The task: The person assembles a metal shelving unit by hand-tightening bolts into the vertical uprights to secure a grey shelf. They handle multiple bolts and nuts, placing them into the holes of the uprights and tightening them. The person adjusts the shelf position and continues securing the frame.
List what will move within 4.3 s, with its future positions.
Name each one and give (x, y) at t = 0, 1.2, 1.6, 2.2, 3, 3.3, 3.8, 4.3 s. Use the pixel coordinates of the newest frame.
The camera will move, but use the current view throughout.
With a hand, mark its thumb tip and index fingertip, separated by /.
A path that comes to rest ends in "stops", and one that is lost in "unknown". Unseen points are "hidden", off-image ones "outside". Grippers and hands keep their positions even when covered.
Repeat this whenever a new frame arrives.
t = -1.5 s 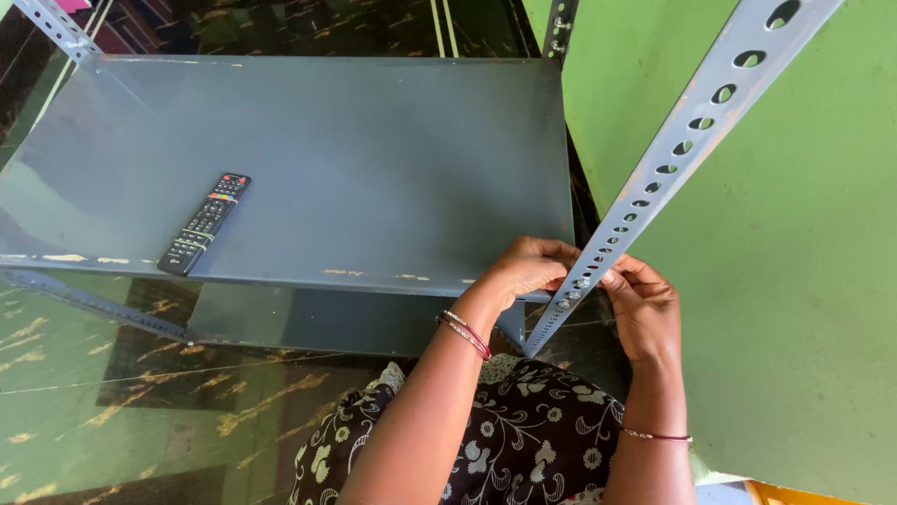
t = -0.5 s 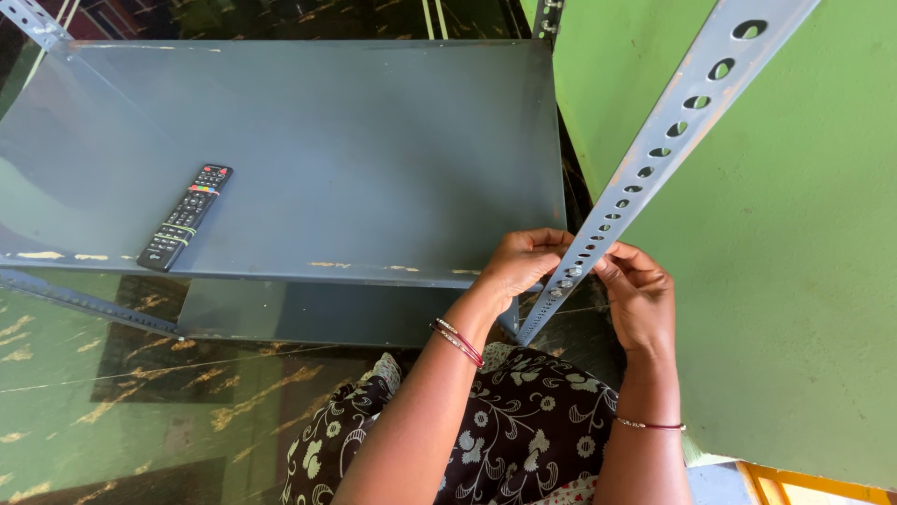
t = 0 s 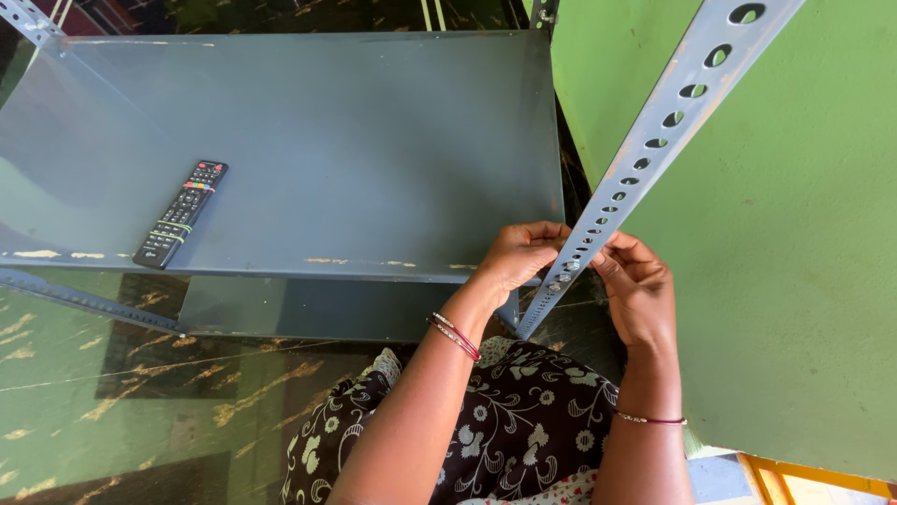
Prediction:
silver hex bolt: hidden hidden hidden hidden (553, 328) (467, 239) (438, 216) (438, 216)
silver hex nut: hidden hidden hidden hidden (486, 233) (436, 218) (426, 218) (426, 218)
left hand: (572, 251)/(575, 242) (572, 249)/(575, 241) (570, 244)/(574, 239) (567, 251)/(573, 244) (485, 240)/(485, 221) (435, 225)/(426, 196) (413, 229)/(417, 188) (534, 244)/(541, 226)
right hand: (600, 252)/(598, 235) (608, 255)/(607, 234) (595, 252)/(598, 237) (597, 249)/(593, 242) (564, 320)/(559, 313) (470, 247)/(470, 228) (473, 252)/(471, 227) (606, 262)/(616, 262)

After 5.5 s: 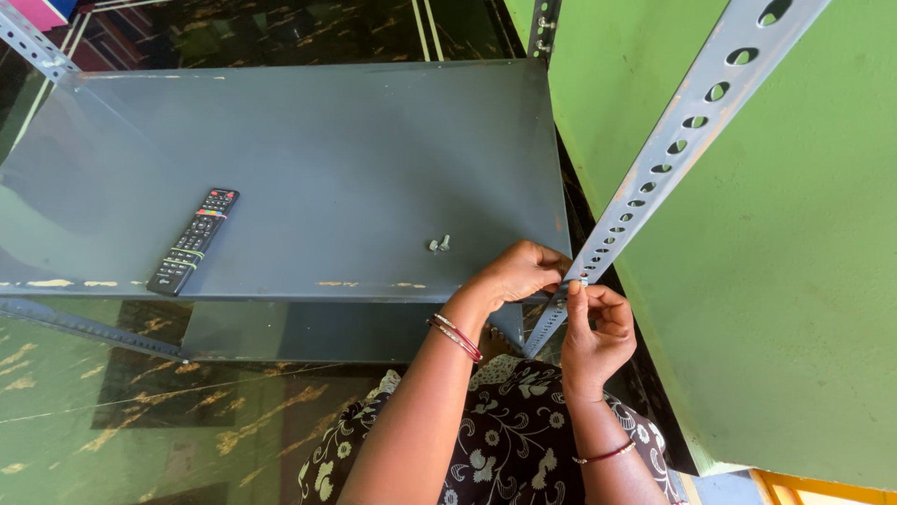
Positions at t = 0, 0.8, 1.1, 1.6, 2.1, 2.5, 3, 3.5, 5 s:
left hand: (567, 278)/(580, 275) (571, 275)/(583, 272) (568, 269)/(578, 270) (568, 267)/(582, 259) (566, 266)/(579, 259) (565, 269)/(580, 260) (565, 265)/(580, 258) stops

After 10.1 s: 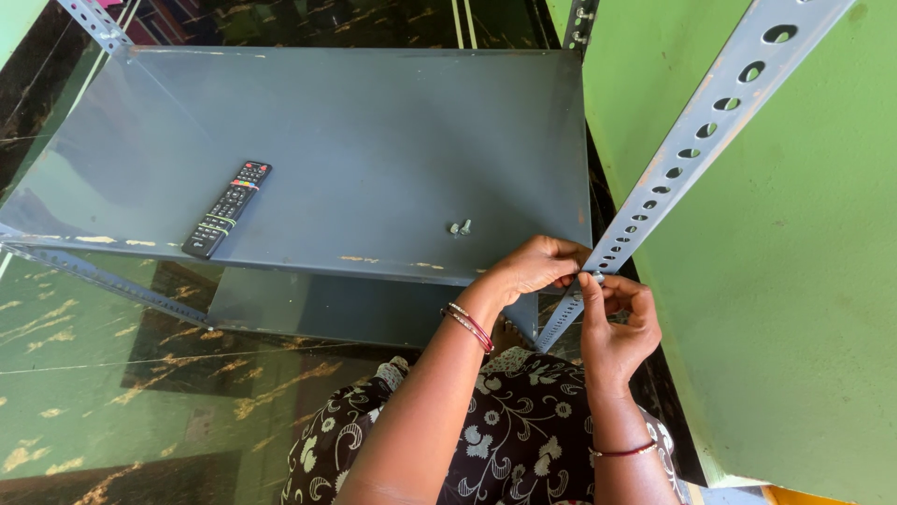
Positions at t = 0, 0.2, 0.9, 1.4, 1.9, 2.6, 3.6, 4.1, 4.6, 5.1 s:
silver hex bolt: (597, 278) (598, 281) (594, 276) (589, 276) (577, 288) (505, 275) (488, 249) (487, 262) (489, 262) (428, 227)
silver hex nut: hidden hidden hidden hidden hidden (426, 231) (480, 247) (475, 255) (482, 258) (421, 224)
left hand: (579, 265)/(596, 261) (580, 265)/(596, 265) (587, 261)/(594, 260) (584, 261)/(595, 258) (562, 244)/(572, 236) (424, 238)/(431, 212) (480, 252)/(483, 232) (473, 254)/(481, 235) (472, 256)/(481, 237) (421, 229)/(423, 206)
right hand: (583, 277)/(602, 285) (585, 281)/(603, 286) (584, 281)/(602, 279) (587, 282)/(603, 276) (569, 291)/(582, 283) (515, 286)/(520, 270) (496, 257)/(508, 241) (505, 260)/(509, 243) (516, 253)/(499, 247) (516, 249)/(493, 251)

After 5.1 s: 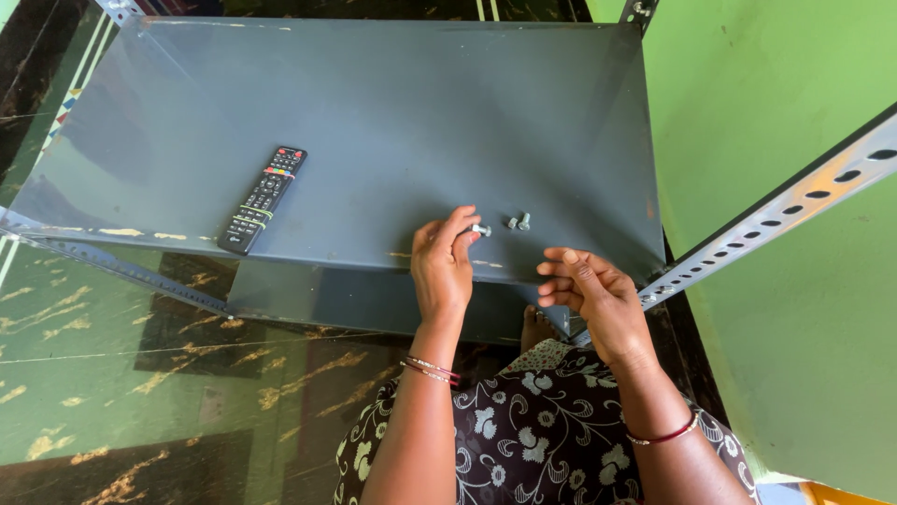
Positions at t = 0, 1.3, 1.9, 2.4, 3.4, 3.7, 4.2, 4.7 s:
silver hex bolt: (524, 222) (545, 239) (564, 264) (563, 264) (572, 233) (567, 243) (562, 247) (556, 252)
silver hex nut: (512, 223) (499, 207) (551, 260) (552, 261) (554, 254) (556, 254) (545, 243) (548, 247)
left hand: (469, 231)/(473, 207) (503, 215)/(497, 209) (544, 261)/(554, 246) (547, 264)/(557, 250) (545, 260)/(541, 237) (553, 262)/(549, 243) (540, 247)/(550, 233) (543, 249)/(553, 236)
right hand: (577, 254)/(547, 255) (554, 248)/(554, 235) (575, 276)/(589, 242) (578, 274)/(588, 253) (577, 242)/(588, 223) (573, 255)/(584, 239) (576, 257)/(589, 234) (569, 262)/(582, 238)

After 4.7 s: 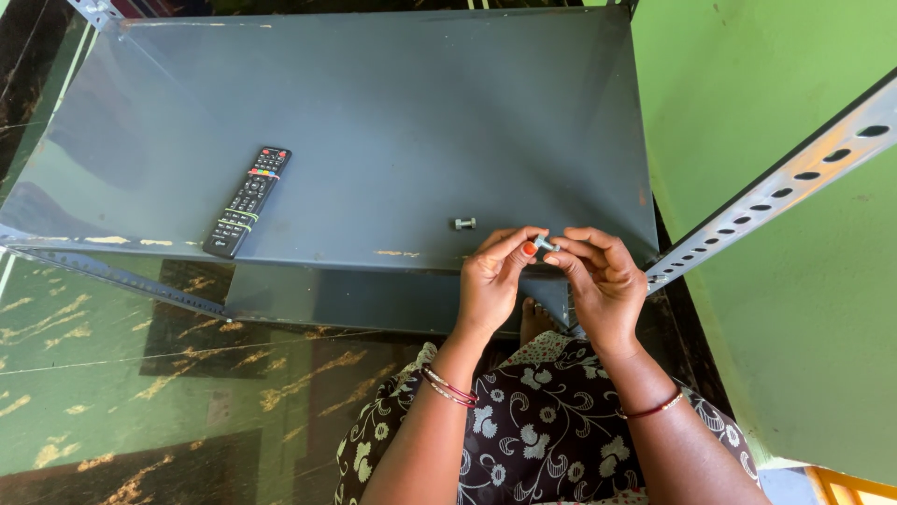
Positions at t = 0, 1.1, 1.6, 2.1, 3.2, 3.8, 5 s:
silver hex bolt: (548, 245) (521, 232) (496, 220) stops
silver hex nut: (540, 241) (516, 232) (487, 219) stops
left hand: (534, 243)/(544, 229) (508, 245)/(519, 226) (494, 228)/(487, 212) (589, 279)/(595, 262) (622, 267)/(640, 257) stops
right hand: (560, 255)/(573, 231) (573, 239)/(561, 230) (651, 283)/(642, 281) (641, 292)/(651, 290) (667, 265)/(662, 252) (668, 268)/(669, 250) (674, 261)/(660, 261)

